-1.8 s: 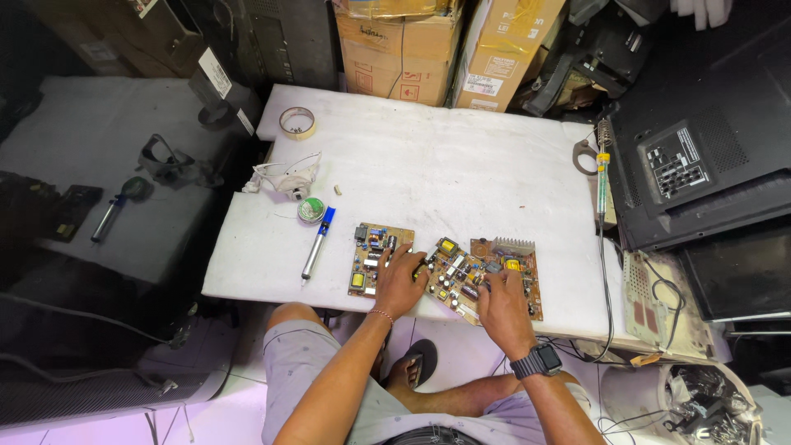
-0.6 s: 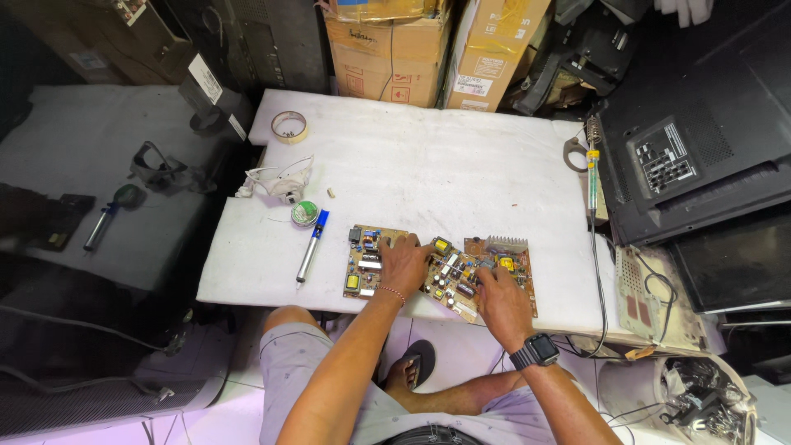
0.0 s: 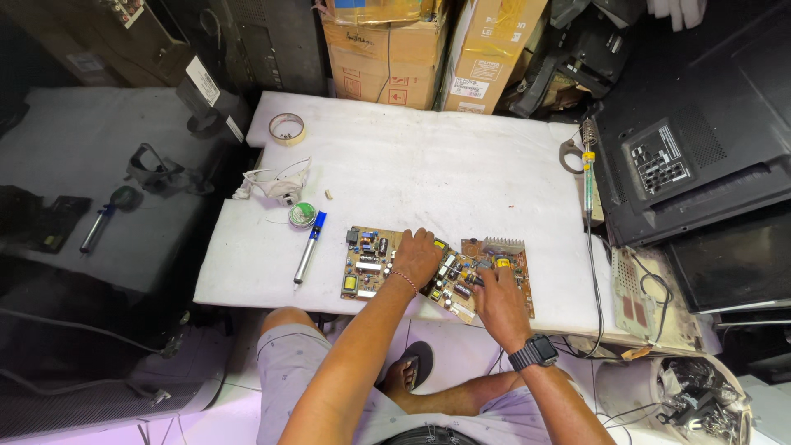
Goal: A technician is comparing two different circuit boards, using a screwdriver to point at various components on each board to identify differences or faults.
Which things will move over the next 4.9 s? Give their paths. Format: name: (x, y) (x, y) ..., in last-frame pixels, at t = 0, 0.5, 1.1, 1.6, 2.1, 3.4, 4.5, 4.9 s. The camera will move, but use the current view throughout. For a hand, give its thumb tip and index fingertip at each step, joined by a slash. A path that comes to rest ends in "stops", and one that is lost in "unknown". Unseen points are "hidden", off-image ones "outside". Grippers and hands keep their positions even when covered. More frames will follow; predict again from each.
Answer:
screwdriver with yellow and black handle: (477, 279) (477, 280) (506, 310) (499, 321) (483, 299) (472, 287) (472, 282) (467, 282)
left hand: (430, 255)/(432, 257) (431, 254)/(431, 256) (409, 240)/(413, 238) (401, 236)/(416, 231) (418, 258)/(423, 256) stops
right hand: (479, 287)/(479, 274) (484, 288)/(477, 276) (505, 316)/(503, 302) (507, 334)/(504, 321) (484, 303)/(482, 292) (475, 287)/(470, 284) stops

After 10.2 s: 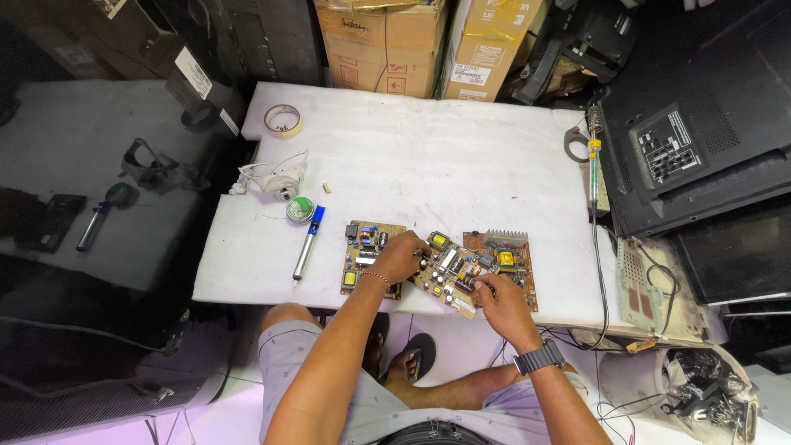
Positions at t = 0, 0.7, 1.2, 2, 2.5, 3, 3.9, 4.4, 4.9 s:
screwdriver with yellow and black handle: (476, 281) (473, 279) (474, 278) (471, 275) (472, 273) (481, 291) (490, 298) (490, 306) (489, 305)
left hand: (417, 257)/(428, 255) (419, 263)/(429, 260) (421, 264)/(428, 257) (422, 267)/(428, 256) (422, 265)/(427, 257) (422, 267)/(426, 261) (408, 227)/(414, 229) (404, 223)/(413, 216) (409, 244)/(418, 243)
right hand: (479, 285)/(474, 282) (478, 291)/(477, 281) (479, 287)/(476, 284) (478, 293)/(474, 281) (477, 294)/(473, 283) (487, 302)/(482, 289) (494, 308)/(492, 294) (492, 313)/(493, 303) (488, 310)/(490, 299)

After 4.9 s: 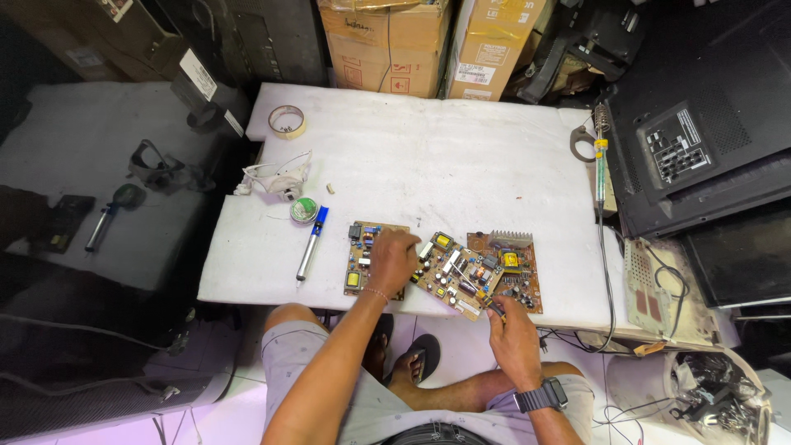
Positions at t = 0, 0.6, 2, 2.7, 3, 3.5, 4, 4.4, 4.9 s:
tan circuit board with yellow transformers and two silver heatsinks: (457, 274) (460, 275) (444, 260) (425, 262) (431, 260) (442, 262) stops
screwdriver with yellow and black handle: (493, 307) (503, 293) (502, 285) (457, 311) (464, 312) (459, 314) (454, 313) stops
left hand: (412, 244)/(421, 244) (422, 283)/(425, 263) (433, 291)/(404, 293) (430, 288)/(412, 283) (436, 279)/(436, 276) (421, 272)/(437, 269) (419, 275)/(433, 274) stops
right hand: (491, 312)/(494, 300) (500, 305)/(505, 298) (506, 303)/(504, 290) (467, 330)/(458, 317) (472, 329)/(465, 315) (467, 328)/(460, 316) (461, 322)/(454, 314) stops

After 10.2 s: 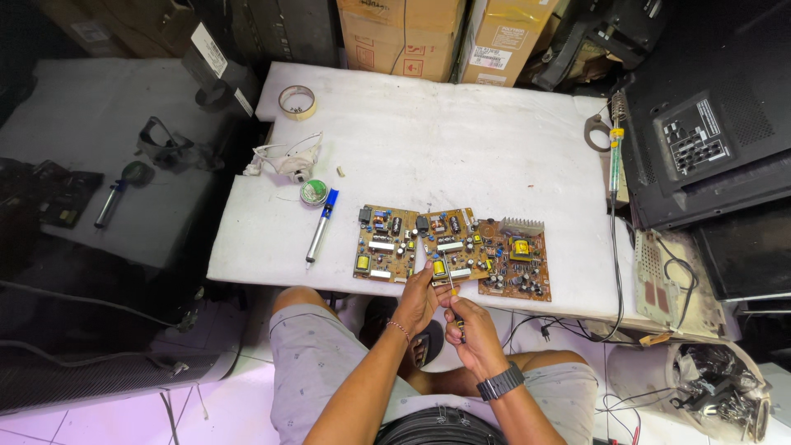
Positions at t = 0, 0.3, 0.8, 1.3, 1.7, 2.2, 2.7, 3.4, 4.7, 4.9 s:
right hand: (451, 298)/(444, 304) (451, 302)/(456, 315) (455, 305)/(449, 305) (466, 294)/(451, 305) (446, 302)/(463, 304) (447, 303)/(461, 304) (446, 304)/(462, 307) (446, 303)/(451, 299) (448, 311)/(457, 304) (459, 323)/(466, 317)

